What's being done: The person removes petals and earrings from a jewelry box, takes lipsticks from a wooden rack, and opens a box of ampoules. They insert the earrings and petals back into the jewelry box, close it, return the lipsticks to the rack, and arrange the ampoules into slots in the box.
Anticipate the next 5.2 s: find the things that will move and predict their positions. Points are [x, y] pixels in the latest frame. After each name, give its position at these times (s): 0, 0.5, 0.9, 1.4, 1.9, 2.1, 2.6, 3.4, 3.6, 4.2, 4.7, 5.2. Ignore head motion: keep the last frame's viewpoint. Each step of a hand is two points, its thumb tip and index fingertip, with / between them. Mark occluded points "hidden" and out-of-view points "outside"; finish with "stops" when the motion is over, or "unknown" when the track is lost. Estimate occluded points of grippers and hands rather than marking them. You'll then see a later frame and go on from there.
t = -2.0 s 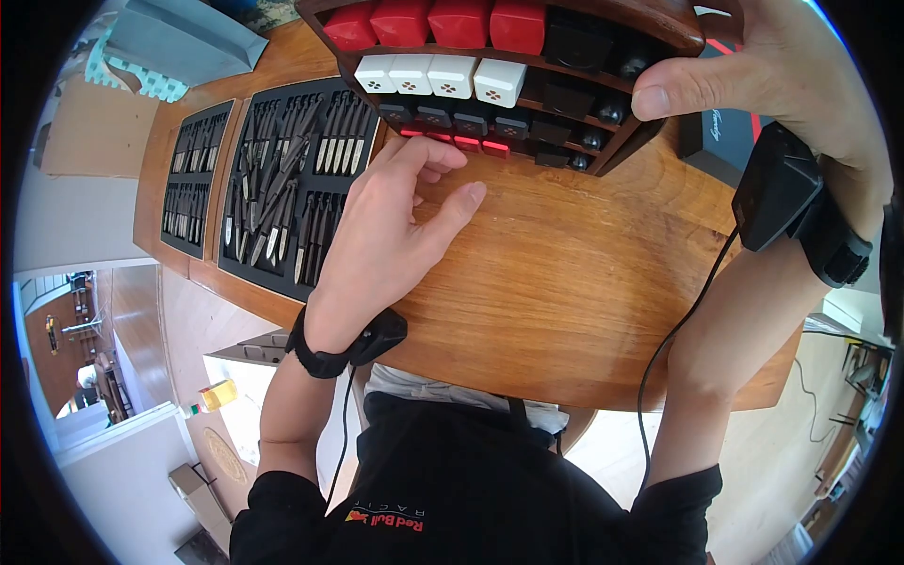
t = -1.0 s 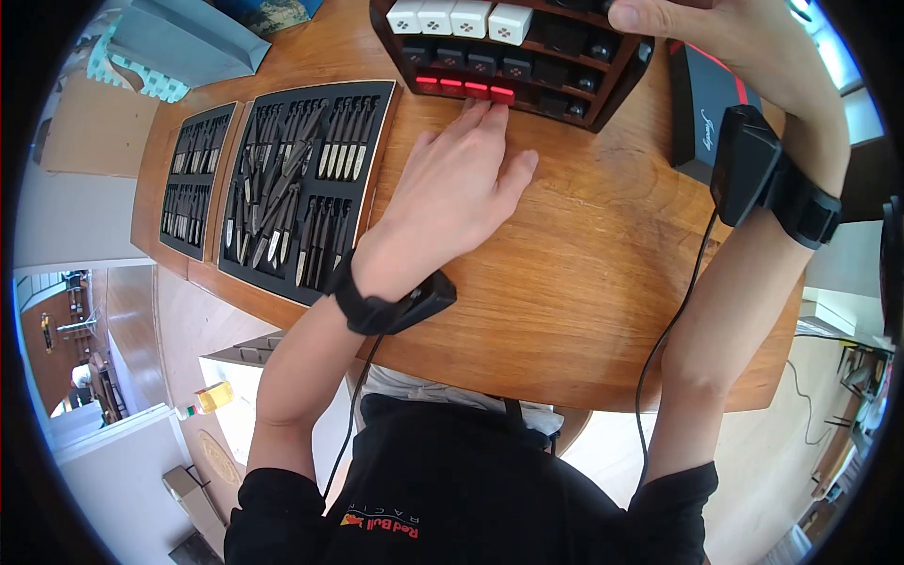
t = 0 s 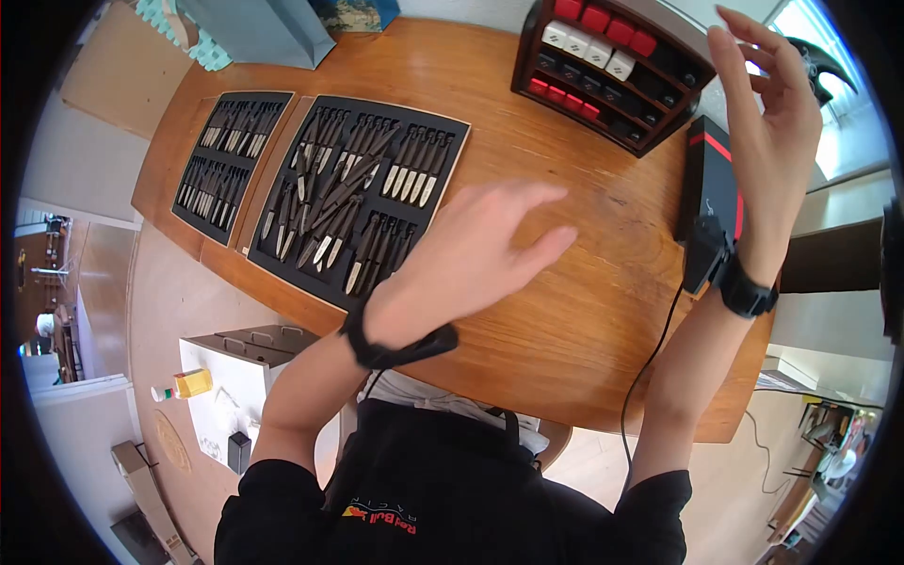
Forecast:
open ampoule box with black trays: [311, 186] [307, 195] [321, 199] [442, 242] [468, 249] [499, 276] stops
dark ampoule with silver tip: hidden hidden [294, 219] [294, 219] [294, 219] [294, 219] [366, 250] [516, 312] [501, 308] [371, 183] [384, 166] [389, 186]
left hand: [564, 237]/[551, 200] [340, 287]/[329, 272] [385, 334]/[352, 293] [467, 377]/[445, 288] [505, 383]/[485, 304] [502, 347]/[495, 288] [489, 307]/[495, 257] [498, 336]/[514, 291] [484, 330]/[501, 276] [363, 183]/[363, 165] [384, 178]/[387, 145] [369, 209]/[388, 163]
right hand: [704, 45]/[711, 17] [401, 262]/[400, 244] [447, 271]/[447, 258] [607, 354]/[615, 345] [637, 332]/[650, 322] [617, 320]/[632, 301] [542, 335]/[583, 257] [556, 371]/[598, 283] [556, 371]/[599, 285] [464, 251]/[463, 184] [470, 265]/[451, 196] [476, 266]/[454, 197]

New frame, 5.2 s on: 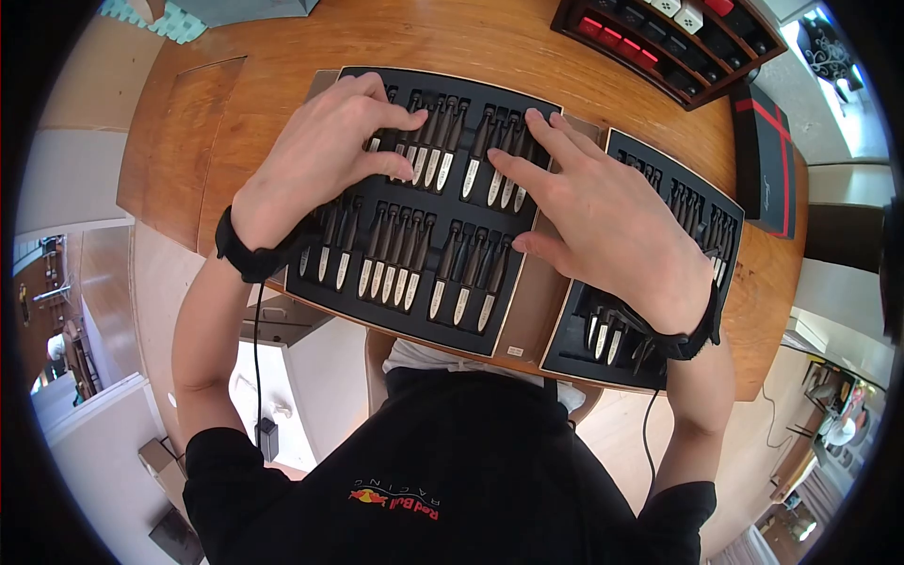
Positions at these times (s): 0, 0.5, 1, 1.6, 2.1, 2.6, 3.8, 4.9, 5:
dark ampoule with silver tip: [606, 227] [606, 227] [606, 227] [606, 227] [606, 227] [606, 227] [563, 272] [496, 148] [497, 153]
left hand: [397, 169]/[416, 112] [421, 170]/[440, 126] [457, 200]/[471, 149] [409, 179]/[419, 143] [352, 181]/[357, 132] [367, 175]/[371, 124] [530, 302]/[529, 280] [485, 188]/[473, 159] [485, 186]/[488, 143]
right hand: [532, 230]/[506, 151] [531, 231]/[505, 151] [531, 230]/[507, 148] [531, 232]/[519, 138] [546, 251]/[541, 134] [666, 289]/[683, 226] [566, 302]/[576, 212] [678, 264]/[678, 222] [677, 262]/[677, 220]

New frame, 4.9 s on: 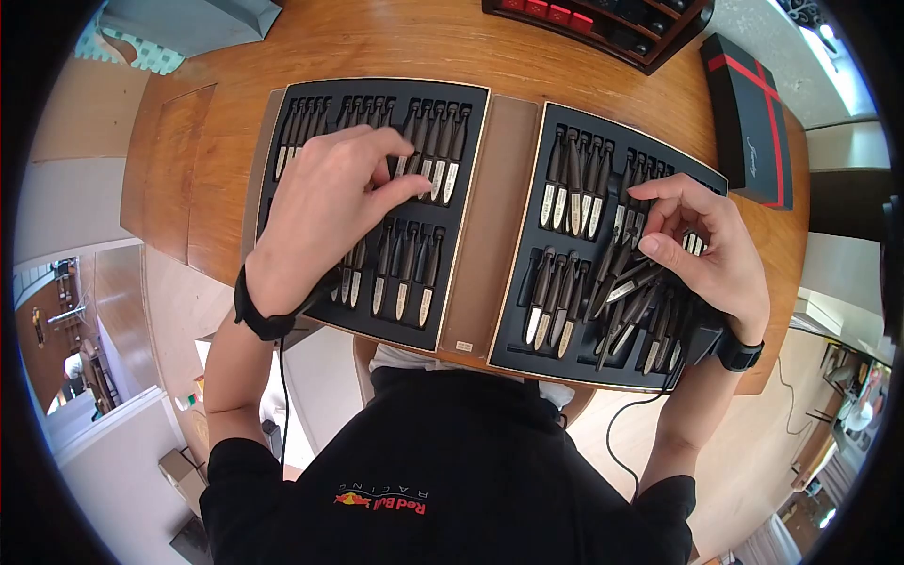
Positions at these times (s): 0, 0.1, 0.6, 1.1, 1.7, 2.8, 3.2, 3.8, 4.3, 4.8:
dark ampoule with silver tip: [575, 184] [575, 184] [575, 184] [575, 184] [575, 184] [350, 201] [269, 232] [270, 235] [280, 232] [273, 230]
dark ampoule with silver tip: [607, 264] [607, 264] [607, 264] [607, 264] [607, 264] [607, 264] [607, 264] [607, 264] [607, 264] [590, 283]
left hand: [412, 182]/[398, 155] [411, 180]/[410, 137] [407, 189]/[426, 128] [430, 199]/[447, 154] [493, 184]/[504, 149] [349, 215]/[347, 193] [264, 252]/[262, 234] [273, 263]/[268, 233] [276, 271]/[275, 231] [482, 339]/[497, 301]
right hand: [639, 244]/[635, 196] [638, 241]/[634, 194] [635, 243]/[631, 196] [637, 244]/[633, 196] [640, 242]/[639, 197] [646, 240]/[645, 191] [644, 241]/[640, 194] [645, 238]/[644, 192] [646, 246]/[644, 194] [621, 289]/[608, 242]

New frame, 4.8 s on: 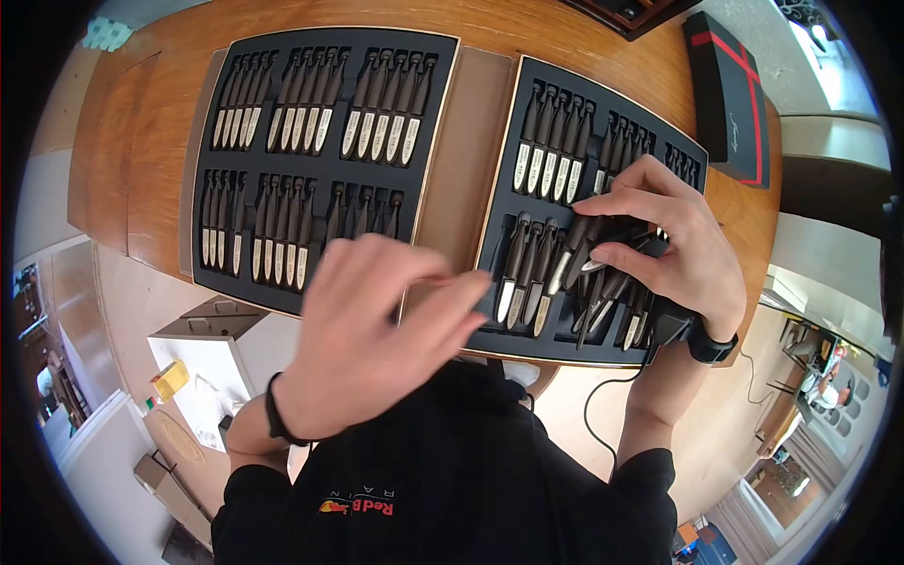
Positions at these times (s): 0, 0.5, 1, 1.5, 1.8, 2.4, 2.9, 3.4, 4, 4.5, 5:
dark ampoule with silver tip: [511, 268] [522, 232] [358, 213] [223, 206] [230, 211] [230, 216] [228, 216] [232, 211] [232, 219] stops
dark ampoule with silver tip: [525, 275] [525, 275] [525, 275] [525, 275] [525, 275] [525, 275] [525, 275] [525, 275] [535, 253] [516, 240] [327, 234]
left hand: [451, 320]/[469, 277] [491, 290]/[493, 240] [516, 289]/[494, 285] [226, 226]/[210, 213] [229, 228]/[214, 209] [225, 263]/[225, 217] [229, 260]/[228, 215] [238, 255]/[242, 211] [509, 314]/[517, 272] [506, 293]/[498, 296] [322, 278]/[311, 266]
right hand: [602, 261]/[590, 209] [602, 264]/[586, 222] [598, 267]/[584, 223] [598, 268]/[585, 223] [597, 269]/[585, 222] [600, 270]/[584, 221] [599, 271]/[585, 222] [600, 269]/[586, 222] [600, 261]/[590, 224] stops

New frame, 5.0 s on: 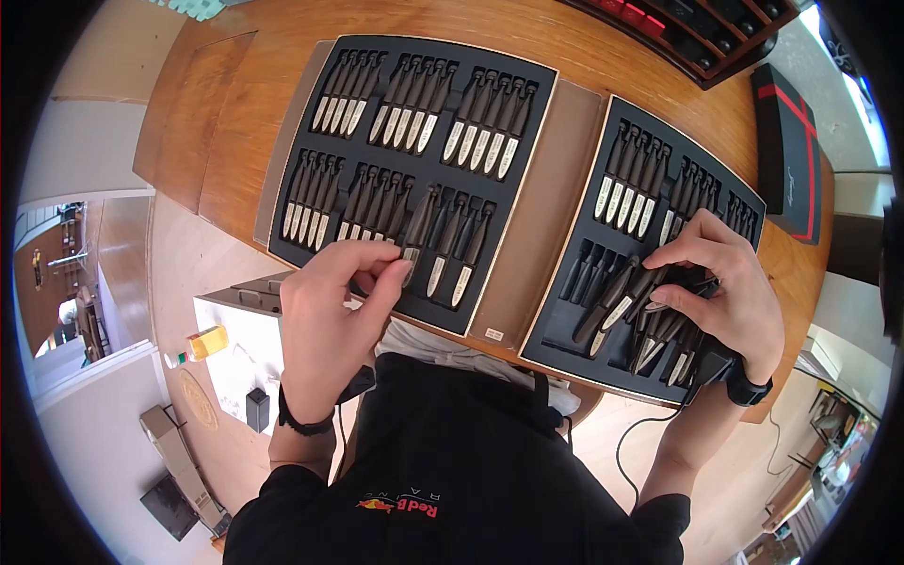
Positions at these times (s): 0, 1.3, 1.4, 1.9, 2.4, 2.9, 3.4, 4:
dark ampoule with silver tip: [420, 229] [437, 232] stops
dark ampoule with silver tip: [629, 297] [629, 297] [629, 297] [632, 291] [538, 261] [460, 243] stops
dark ampoule with silver tip: [602, 304] [602, 304] [602, 304] [602, 304] [602, 304] [602, 304] [602, 304] [614, 282]
left hand: [405, 269]/[397, 255] [419, 282]/[435, 229] [421, 282]/[435, 232] [579, 340]/[608, 305] [484, 299]/[509, 285] [429, 292]/[446, 271] [458, 307]/[470, 277] [565, 313]/[596, 294]

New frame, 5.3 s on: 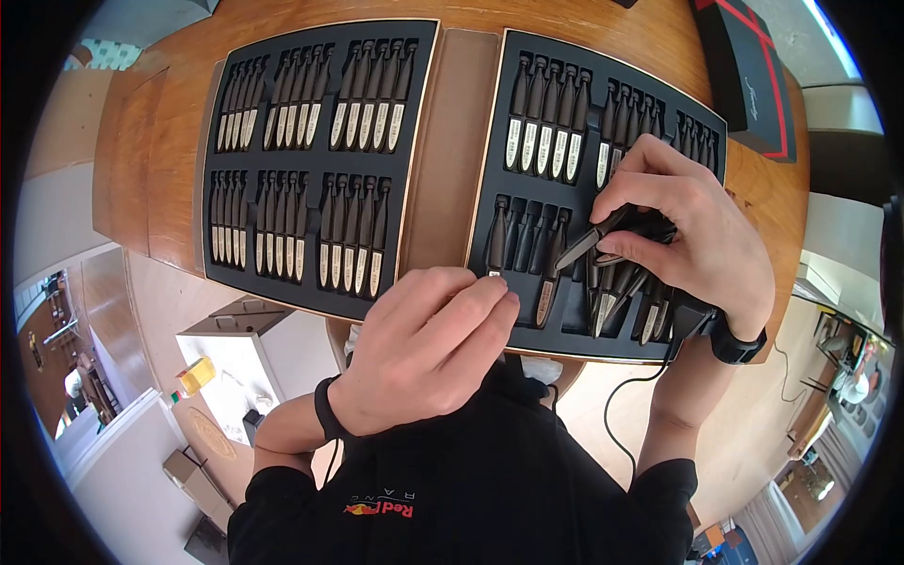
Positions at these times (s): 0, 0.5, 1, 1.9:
dark ampoule with silver tip: [496, 249] [494, 245] [493, 237] [502, 227]
dark ampoule with silver tip: [588, 242] [587, 242] [582, 243] [513, 240]
left hand: [481, 321]/[504, 301] [476, 313]/[501, 283] [465, 291]/[499, 248] [472, 290]/[493, 270]
right hand: [614, 248]/[610, 216] [613, 244]/[613, 217] [614, 247]/[611, 213] [608, 217]/[598, 176]

